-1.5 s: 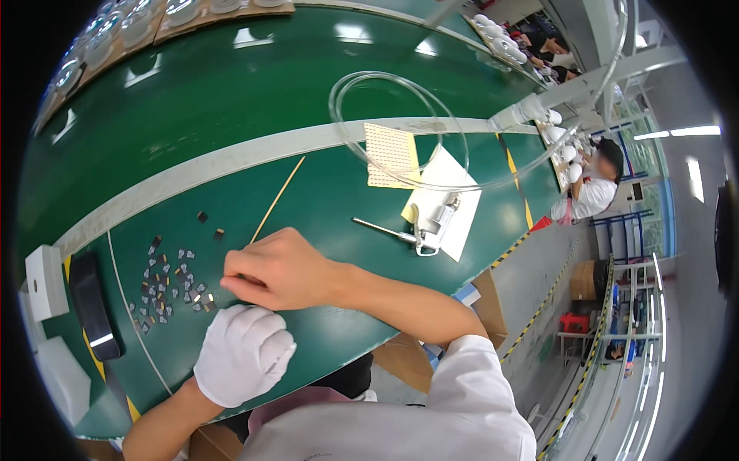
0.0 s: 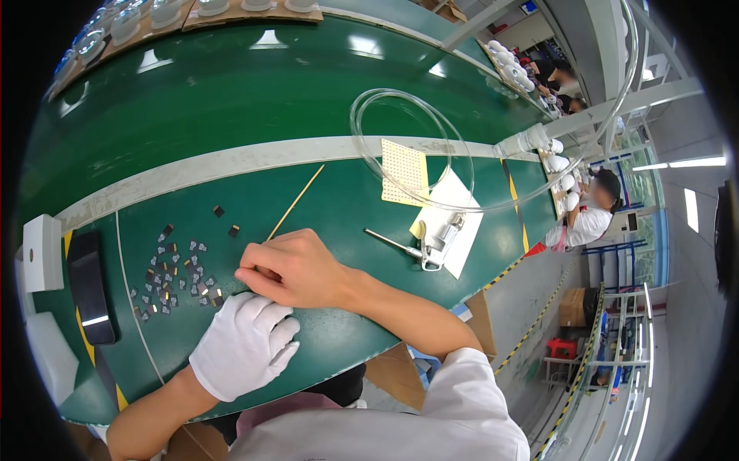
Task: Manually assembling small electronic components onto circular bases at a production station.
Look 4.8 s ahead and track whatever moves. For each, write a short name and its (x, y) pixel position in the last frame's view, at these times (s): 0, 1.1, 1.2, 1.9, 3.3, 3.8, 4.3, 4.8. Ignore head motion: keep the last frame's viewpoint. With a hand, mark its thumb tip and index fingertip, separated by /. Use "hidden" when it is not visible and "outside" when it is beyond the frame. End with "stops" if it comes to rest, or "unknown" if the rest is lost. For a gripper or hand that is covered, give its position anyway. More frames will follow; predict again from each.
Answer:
right hand: (244, 274)/(258, 276) (245, 277)/(257, 277) (245, 276)/(257, 277) outside (605, 137)/(596, 141) (591, 118)/(593, 130) (547, 181)/(542, 184) (338, 245)/(334, 236)

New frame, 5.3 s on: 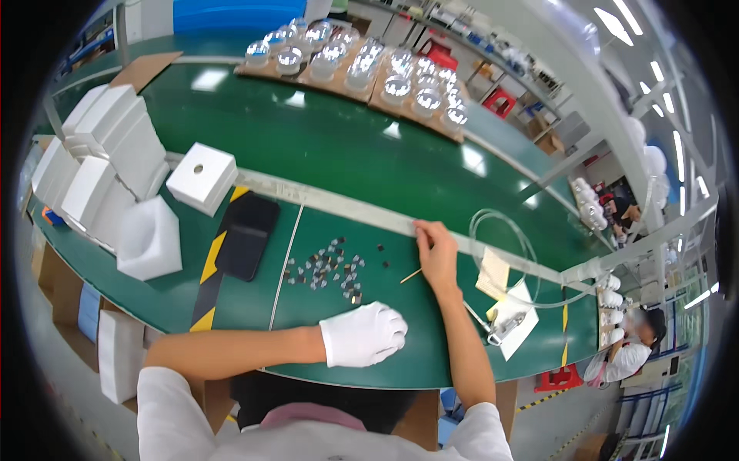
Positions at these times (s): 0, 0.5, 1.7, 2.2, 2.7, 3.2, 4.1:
left hand: (395, 347)/(391, 343) (387, 350)/(385, 346) stops

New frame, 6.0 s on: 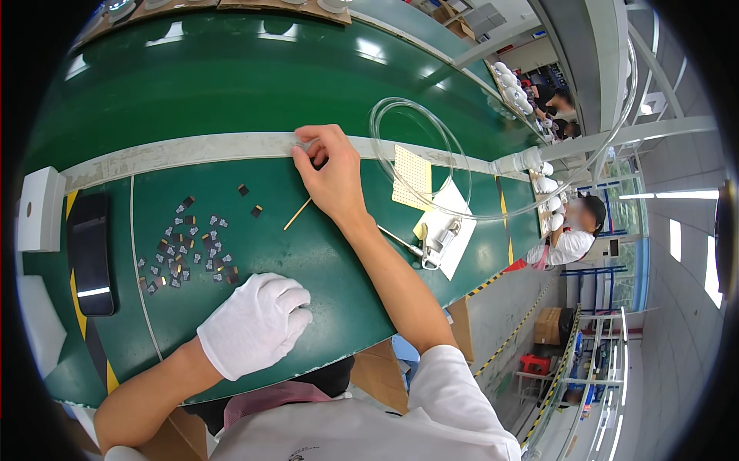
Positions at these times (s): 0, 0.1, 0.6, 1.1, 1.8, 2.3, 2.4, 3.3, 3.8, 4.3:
right hand: (298, 149)/(301, 137) (299, 150)/(301, 139) (301, 148)/(301, 141) (301, 148)/(300, 143) (316, 140)/(313, 133) (310, 145)/(310, 136) (310, 145)/(310, 137) (308, 140)/(314, 135) (302, 144)/(306, 141) (308, 138)/(313, 134)

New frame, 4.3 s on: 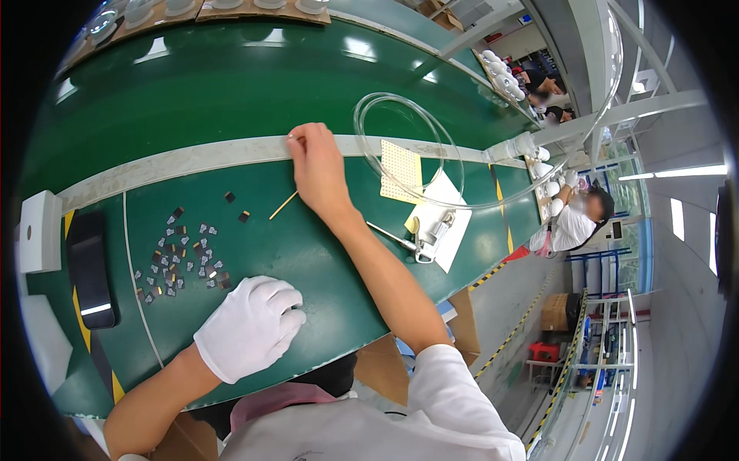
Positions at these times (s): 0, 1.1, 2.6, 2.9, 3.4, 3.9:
left hand: (291, 326)/(293, 322) (293, 330)/(292, 320) (250, 235)/(246, 219) (254, 239)/(250, 225) (256, 237)/(250, 236) (245, 235)/(241, 228)
right hand: (292, 141)/(297, 136) (301, 137)/(303, 133) (279, 216)/(272, 207) (282, 214)/(281, 204) (279, 214)/(276, 208) (266, 218)/(264, 220)

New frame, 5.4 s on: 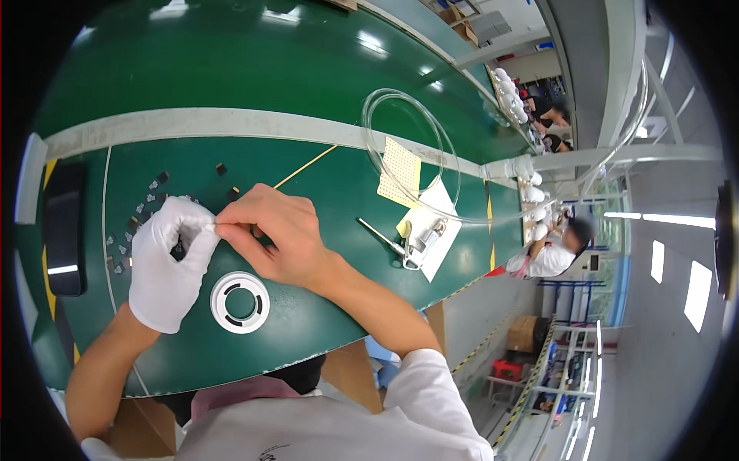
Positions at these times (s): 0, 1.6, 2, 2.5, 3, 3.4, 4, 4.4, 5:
small metal screw: (216, 224) (215, 224) (231, 193) (229, 209) (228, 227) (233, 221) (235, 213) (236, 219) (240, 211)
left hand: (209, 229)/(201, 231) (210, 228)/(204, 231) (217, 244)/(213, 243) (225, 234)/(219, 228) (226, 241)/(219, 230) (225, 235)/(218, 224) (235, 250)/(228, 209) (232, 243)/(226, 211) (229, 234)/(220, 204)
right hand: (221, 226)/(224, 221) (225, 224)/(225, 221) (240, 187)/(234, 189) (289, 181)/(285, 175) (244, 226)/(234, 216) (244, 221)/(236, 212) (249, 212)/(240, 203) (249, 213)/(238, 208) (251, 208)/(244, 202)

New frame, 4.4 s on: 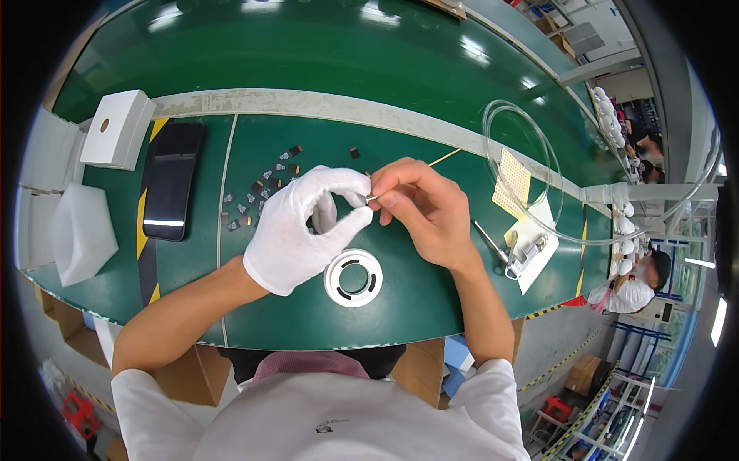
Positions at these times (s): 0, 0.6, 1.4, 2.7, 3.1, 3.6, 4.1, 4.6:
small metal screw: (371, 199) (377, 192) (368, 201) hidden (352, 197) (378, 193) hidden hidden
left hand: (361, 221)/(362, 190) (360, 212)/(357, 183) (357, 210)/(352, 190) (345, 198)/(349, 172) (337, 188)/(341, 174) (318, 169)/(323, 153) (388, 95)/(382, 62) (497, 59)/(500, 63)
right hand: (384, 196)/(375, 189) (388, 192)/(383, 185) (376, 200)/(369, 194) (366, 200)/(359, 194) (364, 193)/(358, 187) (381, 178)/(372, 189) (338, 232)/(351, 221) (310, 297)/(314, 294)

